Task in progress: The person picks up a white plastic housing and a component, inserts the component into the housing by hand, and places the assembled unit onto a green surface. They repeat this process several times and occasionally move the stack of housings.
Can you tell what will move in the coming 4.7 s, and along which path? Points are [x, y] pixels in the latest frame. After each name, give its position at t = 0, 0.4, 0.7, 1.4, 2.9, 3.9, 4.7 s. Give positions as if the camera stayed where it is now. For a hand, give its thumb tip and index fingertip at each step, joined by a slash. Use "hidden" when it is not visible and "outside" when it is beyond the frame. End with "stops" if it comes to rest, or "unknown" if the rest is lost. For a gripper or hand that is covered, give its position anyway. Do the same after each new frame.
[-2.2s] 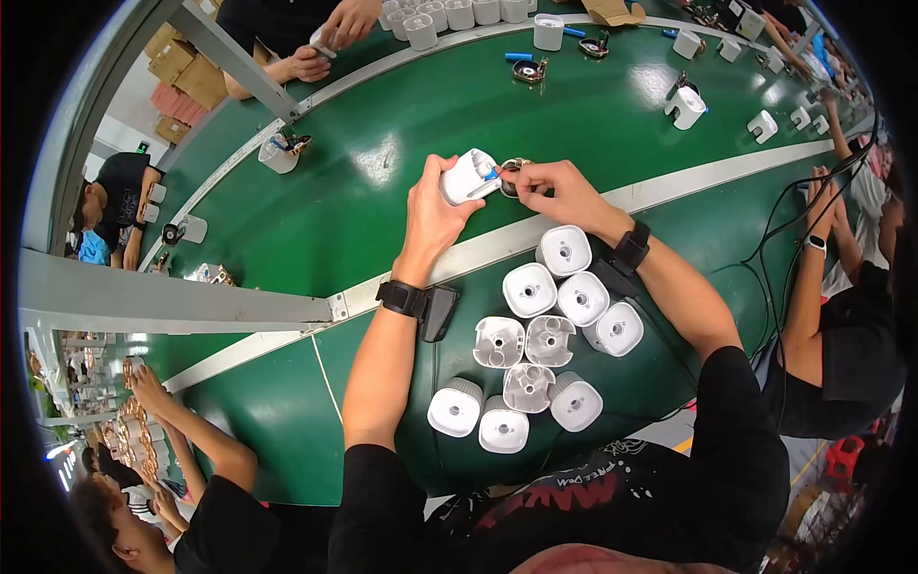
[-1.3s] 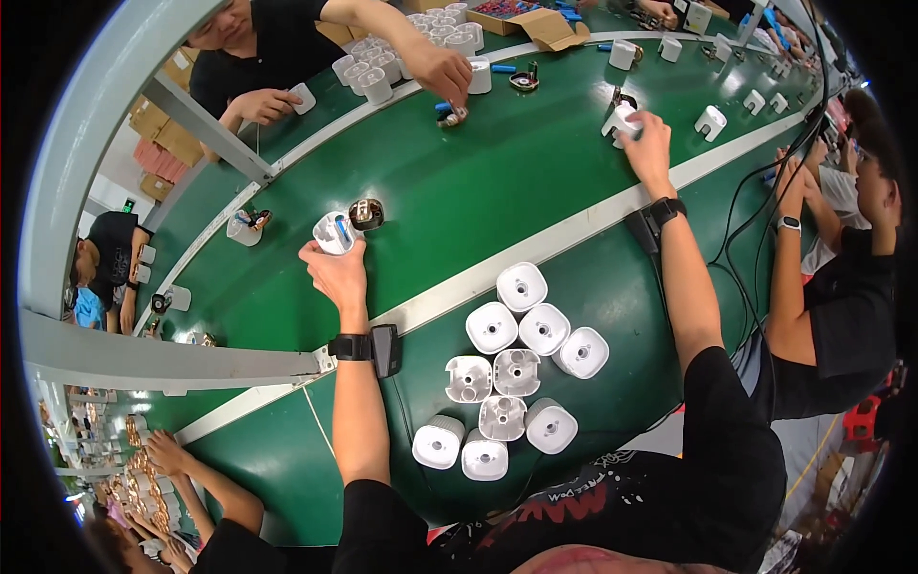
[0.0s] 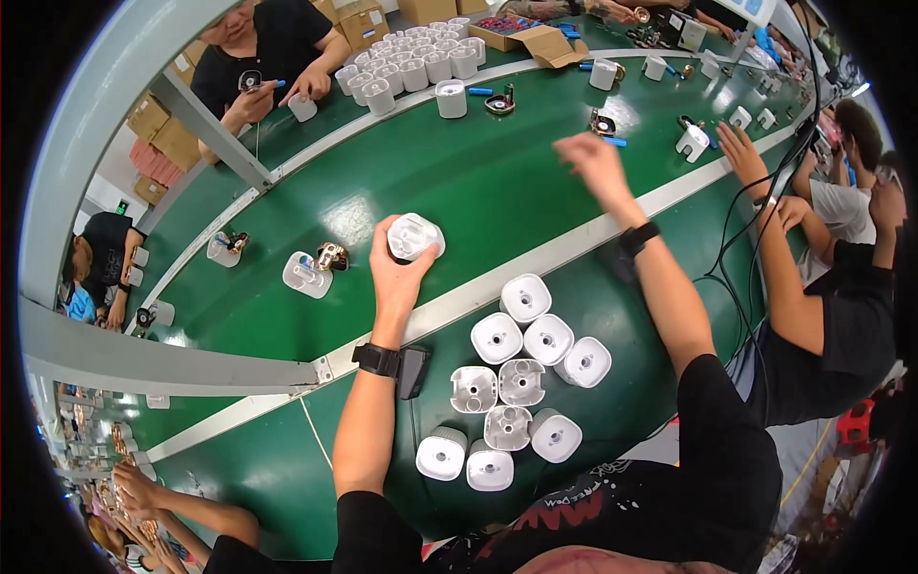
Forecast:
white plastic housing: [415, 237] [426, 241] [436, 245] [451, 257] [451, 262] stops
gold cap with blue battery: [604, 126] [593, 127] [511, 168] [489, 195] [488, 241] [486, 224] [490, 239]
left hand: [436, 249]/[406, 217] [451, 258]/[427, 220] [464, 262]/[443, 219] [479, 275]/[465, 228] [471, 279]/[467, 229] stops
right hand: [562, 149]/[556, 149] [598, 159]/[604, 147] [570, 160]/[541, 151] [505, 200]/[495, 195] [504, 242]/[501, 244] [488, 250]/[489, 239] [501, 254]/[474, 246]

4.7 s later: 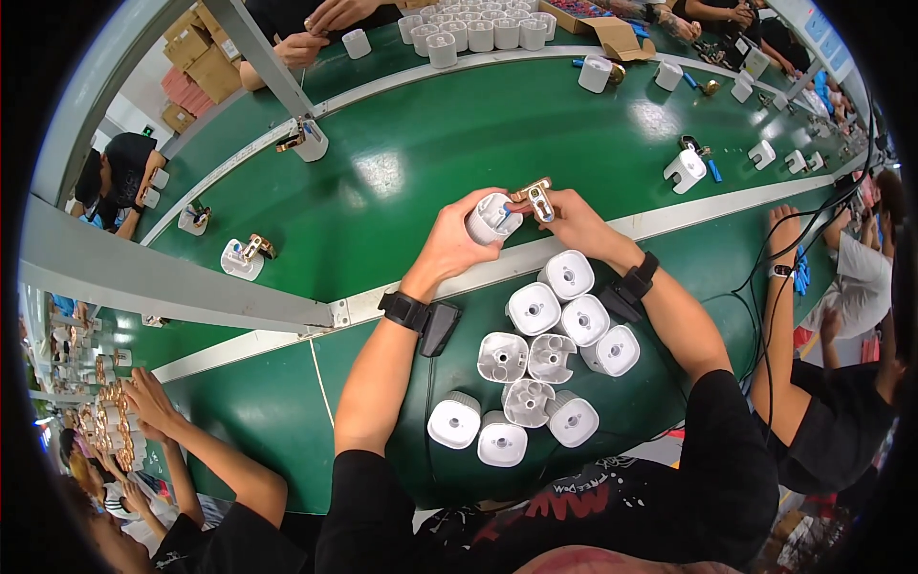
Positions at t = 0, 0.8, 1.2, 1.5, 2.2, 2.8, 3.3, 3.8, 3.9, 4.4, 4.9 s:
white plastic housing: [493, 218] [353, 198] [379, 204] [330, 222] stops
gold cap with blue battery: [534, 199] [357, 180] [397, 178] [324, 196] stops
white plastic housing: [684, 171] [684, 171] [677, 182] [580, 194] [482, 207] [509, 215] [513, 217] [510, 215] [507, 216] [508, 212] [504, 209]
gold cap with blue battery: [690, 145] [690, 145] [690, 145] [690, 145] [668, 160] [576, 156] [570, 167] [551, 184] [547, 182] [547, 182] [553, 192]
left hand: [501, 243]/[505, 195] [389, 191]/[335, 180] [384, 194]/[335, 187] [501, 219]/[482, 172] [496, 225]/[466, 179] [507, 244]/[495, 195] [509, 244]/[500, 197] [507, 240]/[501, 196] [505, 243]/[498, 196] stops
right hand: [532, 221]/[507, 207] [681, 148]/[696, 140] [666, 159]/[668, 158] [573, 189]/[558, 179] [688, 177]/[694, 170] [568, 172]/[561, 169] [554, 202]/[557, 198] [544, 204]/[543, 202] [541, 208]/[538, 203] [542, 212]/[538, 205] [547, 231]/[525, 210]

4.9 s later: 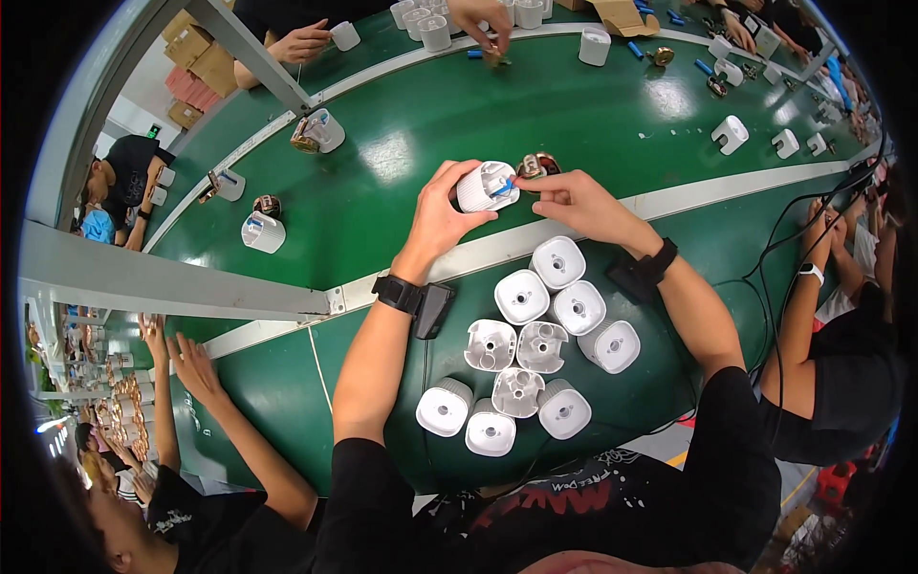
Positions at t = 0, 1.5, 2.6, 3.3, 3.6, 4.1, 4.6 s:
white plastic housing: [488, 187] [486, 184] [478, 191] [465, 195] [433, 192] [343, 187] [333, 190]
gold cap with blue battery: [535, 168] [522, 148] [517, 162] [507, 165] [477, 169] [318, 161] [354, 165]
white plastic housing: [729, 135] [729, 135] [729, 135] [729, 135] [729, 135] [671, 137] [591, 176]
left hand: [494, 216]/[483, 167] [497, 210]/[479, 164] [491, 217]/[471, 180] [477, 222]/[458, 184] [449, 217]/[425, 181] [366, 198]/[327, 189] [358, 207]/[310, 197]
right hand: [540, 207]/[516, 185] [534, 215]/[502, 161] [535, 209]/[500, 180] [522, 206]/[492, 187] [522, 192]/[494, 179] [657, 140]/[665, 109] [601, 149]/[613, 163]

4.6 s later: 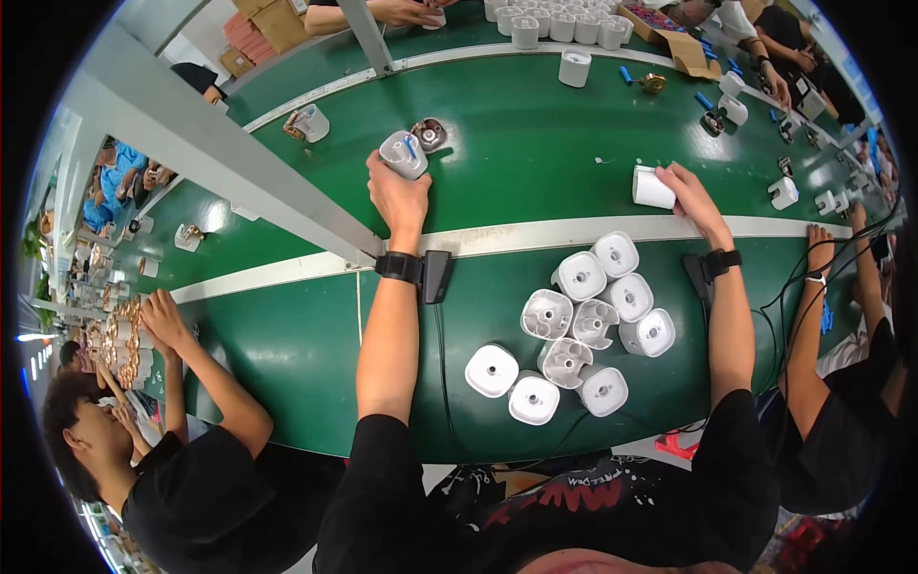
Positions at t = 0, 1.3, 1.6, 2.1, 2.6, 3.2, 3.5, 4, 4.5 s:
white plastic housing: [403, 154] [349, 154] stops
gold cap with blue battery: [429, 135] [312, 145] stops
white plastic housing: [654, 187] [589, 170] [593, 166] [586, 169] [566, 166] [580, 172] stops
gold cap with blue battery: [713, 123] [713, 123] [723, 118] [736, 171] [690, 157] [657, 150] [637, 143] [615, 147] [664, 144]
left hand: [422, 176]/[377, 155] [542, 198]/[529, 155] [534, 193]/[527, 151] [546, 185]/[534, 145] [545, 183]/[532, 145] [556, 195]/[552, 148] [559, 203]/[560, 154] stops
right hand: [655, 171]/[662, 186] [686, 151]/[691, 139] [681, 137]/[689, 121] [690, 143]/[679, 147] [642, 149]/[646, 138] [615, 172]/[634, 182] [618, 164]/[621, 170] [596, 179]/[607, 175] [622, 155]/[610, 152]

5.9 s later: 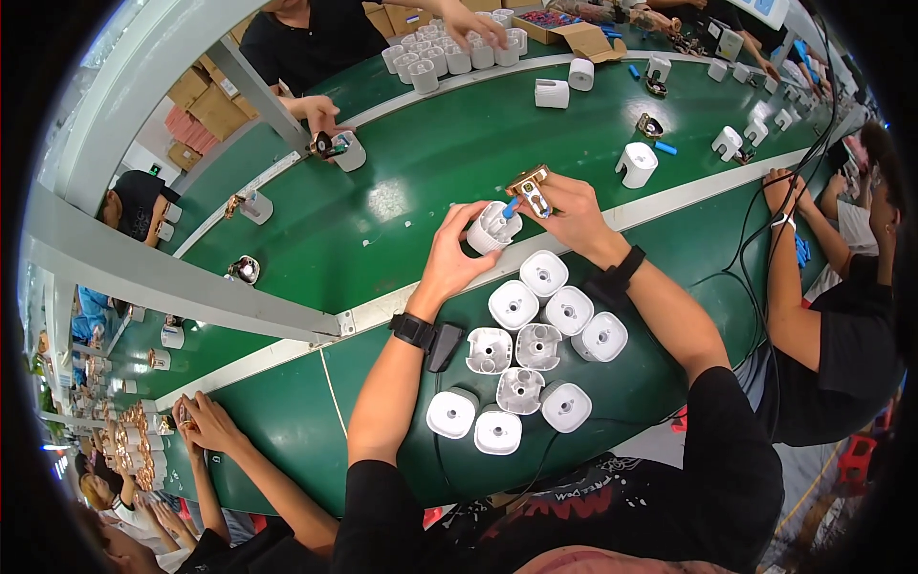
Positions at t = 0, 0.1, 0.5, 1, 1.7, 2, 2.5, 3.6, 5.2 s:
white plastic housing: [493, 227] [494, 227] [496, 226] [494, 227] [490, 228] [493, 228] [490, 230] [508, 227] [366, 213]
gold cap with blue battery: [529, 191] [531, 188] [526, 194] [517, 191] [504, 196] [505, 198] [499, 199] [564, 232] [391, 200]
white plastic housing: [637, 164] [637, 164] [637, 164] [637, 164] [637, 164] [637, 164] [637, 164] [637, 164] [506, 214]
left hand: [498, 253]/[491, 205] [499, 254]/[491, 206] [500, 254]/[492, 206] [499, 254]/[490, 205] [496, 254]/[485, 207] [498, 259]/[488, 210] [495, 257]/[484, 210] [497, 260]/[515, 193] [514, 243]/[480, 186]
right hand: [517, 208]/[514, 186] [517, 209]/[513, 186] [516, 215]/[514, 195] [510, 217]/[506, 196] [511, 229]/[501, 207] [514, 236]/[501, 213] [515, 237]/[499, 214] [519, 216]/[487, 199] [511, 229]/[504, 214]

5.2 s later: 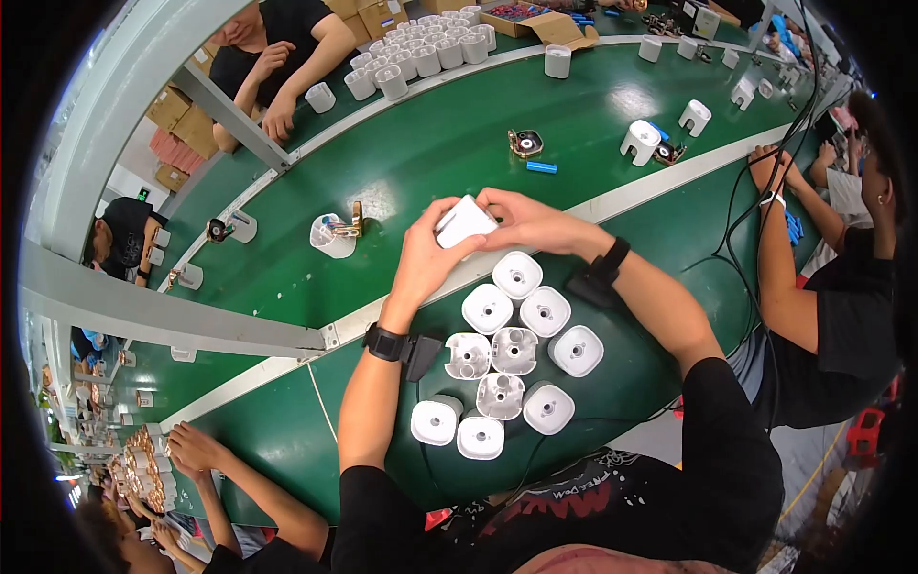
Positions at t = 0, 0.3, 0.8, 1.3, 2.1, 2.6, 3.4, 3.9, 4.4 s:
white plastic housing: [465, 222] [435, 227] [458, 229] [472, 233] [469, 231] [462, 222] [360, 211] stops
gold cap with blue battery: [526, 143] [520, 150] [467, 192] [516, 164] [487, 194] [500, 204] [336, 202] stops
white plastic housing: [640, 141] [640, 141] [640, 141] [640, 141] [640, 141] [640, 141] [453, 244] [419, 243] [379, 272]
gold cap with blue battery: [667, 152] [667, 152] [667, 152] [667, 152] [667, 152] [667, 152] [667, 152] [598, 174] [583, 173]
left hand: [482, 247]/[446, 190] [454, 239]/[421, 198] [477, 256]/[453, 206] [482, 263]/[464, 211] [478, 263]/[463, 207] [469, 252]/[452, 202] [473, 253]/[447, 200] [461, 236]/[430, 200] [468, 240]/[436, 202]
right hand: [478, 233]/[472, 216] [534, 176]/[539, 164] [505, 188]/[487, 189] [488, 197]/[479, 188] [475, 218]/[469, 212] [485, 220]/[472, 207] [486, 203]/[492, 199] [598, 134]/[601, 131] [589, 135]/[590, 126]

